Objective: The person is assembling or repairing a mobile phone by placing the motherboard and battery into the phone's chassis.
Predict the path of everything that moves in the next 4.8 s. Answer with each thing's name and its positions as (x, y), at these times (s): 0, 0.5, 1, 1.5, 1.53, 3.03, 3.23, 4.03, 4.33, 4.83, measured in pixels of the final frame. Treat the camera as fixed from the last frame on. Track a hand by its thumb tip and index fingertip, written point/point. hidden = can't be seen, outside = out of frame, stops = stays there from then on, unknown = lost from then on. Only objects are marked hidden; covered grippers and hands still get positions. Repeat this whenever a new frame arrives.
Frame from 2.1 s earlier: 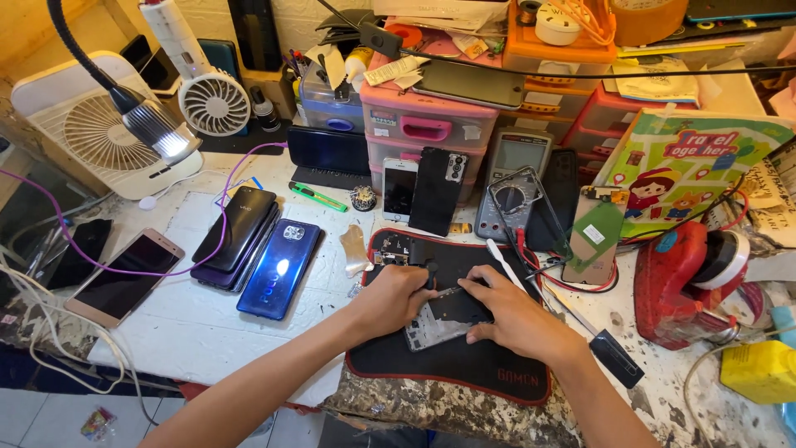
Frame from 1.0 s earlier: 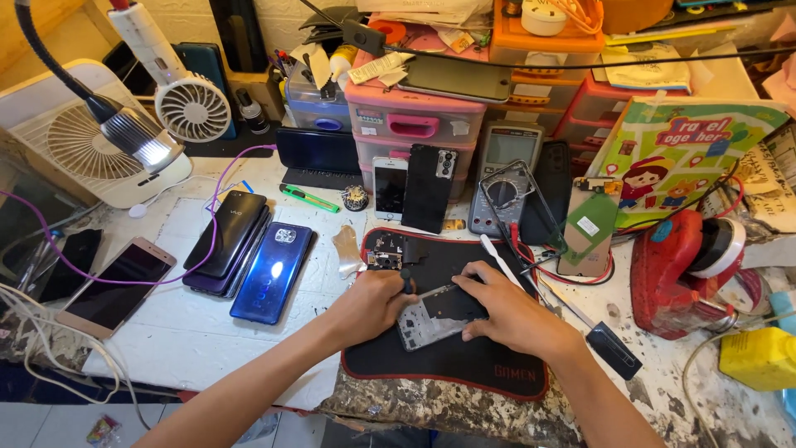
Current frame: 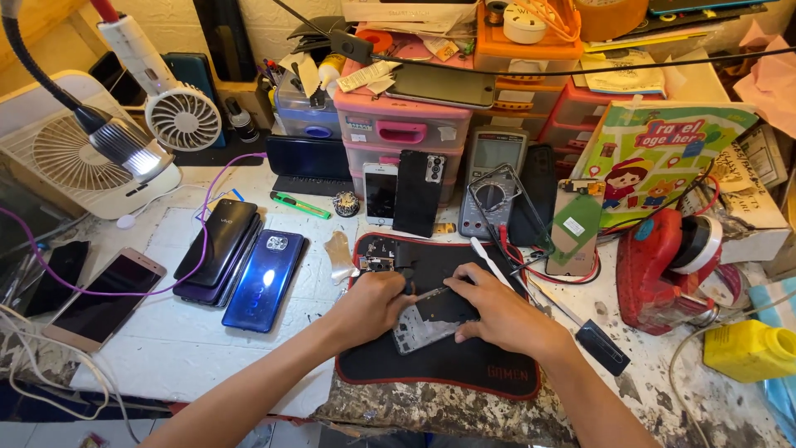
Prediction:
grey and black phone chassis: (435, 316) (436, 315) (437, 316) (438, 316) (437, 317) hidden (411, 327) (435, 322) stops
blue precision screwdriver: (409, 281) (416, 279) (426, 275) (440, 272) (437, 272) (379, 295) (384, 298) (372, 316) (374, 314) (394, 306)
left hand: (412, 295)/(395, 307) (418, 293)/(405, 304) (430, 288)/(407, 298) (444, 284)/(423, 294) (438, 285)/(417, 295) (387, 319)/(386, 313) (390, 324)/(381, 323) (393, 326)/(391, 323) (394, 325)/(394, 323) (407, 316)/(399, 325)

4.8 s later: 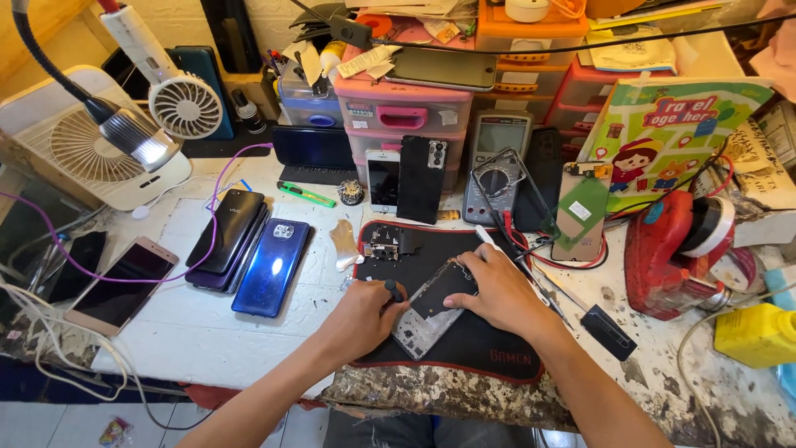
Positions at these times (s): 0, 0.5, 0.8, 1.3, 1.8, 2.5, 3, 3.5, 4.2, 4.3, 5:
blue precision screwdriver: (394, 292) (418, 269) (412, 270) (417, 268) (430, 255) (435, 247) (430, 249) (428, 249) (427, 255) (442, 243) (441, 245)
left hand: (407, 302)/(399, 311) (424, 280)/(409, 293) (423, 280)/(411, 292) (424, 278)/(417, 288) (433, 268)/(424, 276) (441, 260)/(440, 262) (436, 263)/(435, 265) (437, 261)/(435, 264) (430, 268)/(426, 274) (443, 256)/(437, 261) (442, 259)/(433, 265)

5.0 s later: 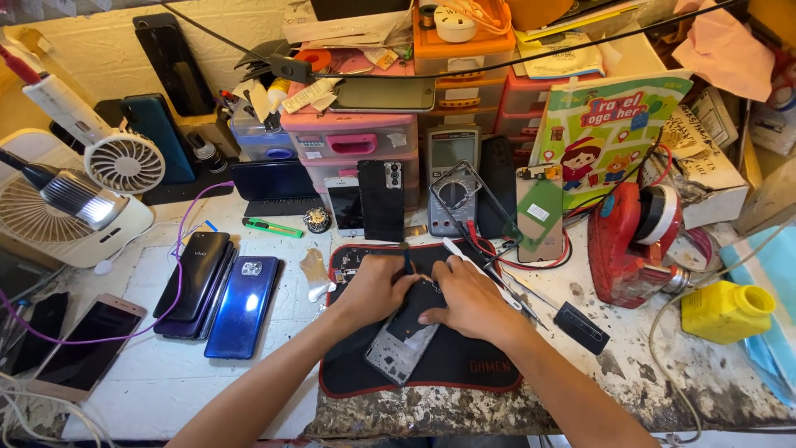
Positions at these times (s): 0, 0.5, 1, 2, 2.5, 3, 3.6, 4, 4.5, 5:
blue precision screwdriver: (408, 263) (379, 302) (353, 334) (363, 325) (341, 343) (355, 332) (376, 308) (399, 273) (413, 264) (407, 268)
left hand: (411, 276)/(403, 284) (386, 313)/(378, 327) (371, 345)/(338, 367) (374, 336)/(357, 354) (363, 354)/(364, 361) (369, 343)/(348, 361) (382, 320)/(372, 333) (404, 287)/(394, 297) (414, 278)/(401, 286) (411, 281)/(397, 291)

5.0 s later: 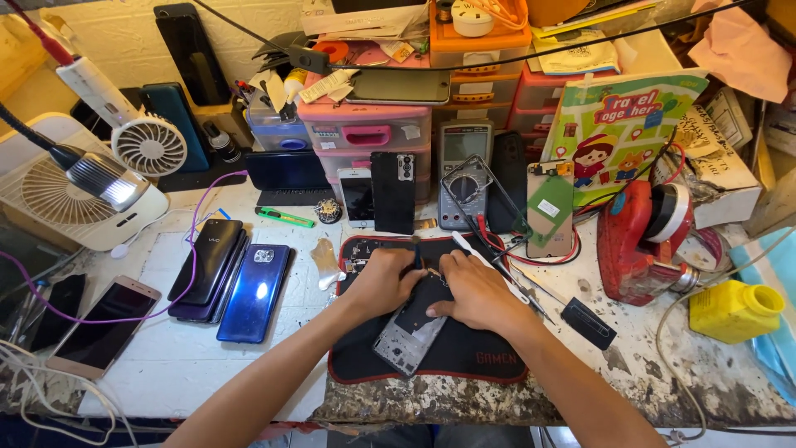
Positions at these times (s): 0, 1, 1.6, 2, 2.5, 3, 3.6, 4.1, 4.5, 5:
blue precision screwdriver: (417, 259) (418, 250) (414, 252) (409, 256) (410, 257) (404, 266) (398, 270) (397, 270) (402, 267) (428, 244)
left hand: (420, 272)/(406, 281) (421, 266)/(414, 274) (419, 269)/(409, 277) (416, 270)/(405, 280) (418, 268)/(407, 280) (407, 284)/(402, 289) (406, 287)/(403, 292) (407, 285)/(402, 292) (409, 284)/(399, 293) (429, 263)/(417, 270)

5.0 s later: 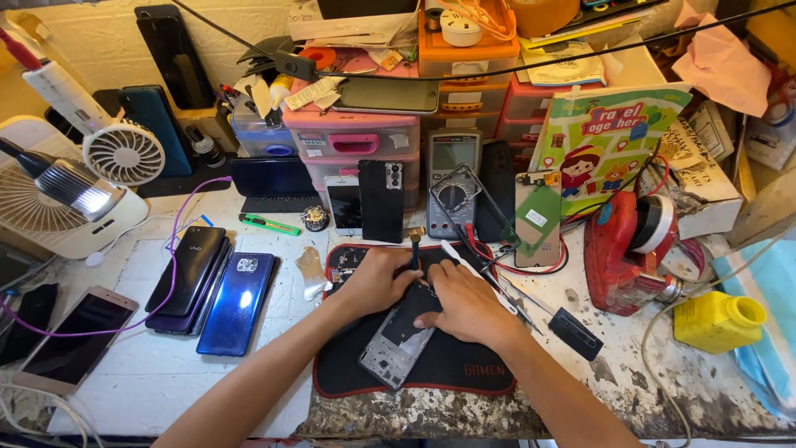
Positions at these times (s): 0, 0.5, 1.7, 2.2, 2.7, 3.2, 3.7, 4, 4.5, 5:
blue precision screwdriver: (415, 254) (363, 304) (386, 283) (402, 265) (377, 296) (359, 322) (412, 254) (365, 319) (358, 326) (410, 259)
left hand: (416, 274)/(404, 281) (380, 318)/(382, 322) (394, 299)/(389, 307) (406, 280)/(399, 289) (391, 310)/(373, 323) (376, 334)/(343, 350) (414, 271)/(399, 283) (372, 329)/(361, 344) (364, 339)/(350, 357) (415, 270)/(410, 276)

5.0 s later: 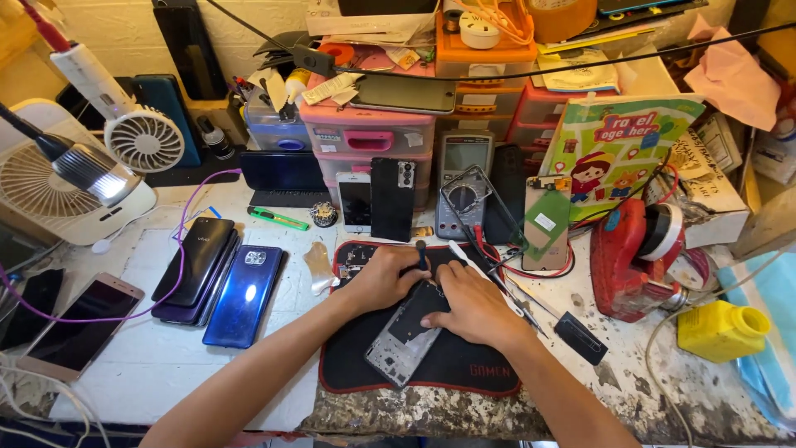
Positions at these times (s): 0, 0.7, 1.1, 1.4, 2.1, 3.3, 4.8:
grey and black phone chassis: (408, 332) (403, 332) (403, 332) (401, 331) (400, 331) (406, 325) (432, 338)
blue precision screwdriver: (422, 258) (330, 241) (333, 240) (358, 253) (370, 266) (364, 259) (383, 268)
left hand: (427, 269)/(421, 274) (361, 240)/(365, 232) (363, 242)/(366, 235) (383, 272)/(390, 264) (387, 287)/(393, 281) (383, 279)/(390, 274) (400, 282)/(397, 289)
right hand: (427, 321)/(441, 287) (416, 288)/(411, 285) (409, 282)/(408, 284) (411, 282)/(409, 284) (416, 284)/(419, 284) (472, 243)/(483, 267) (397, 326)/(429, 282)

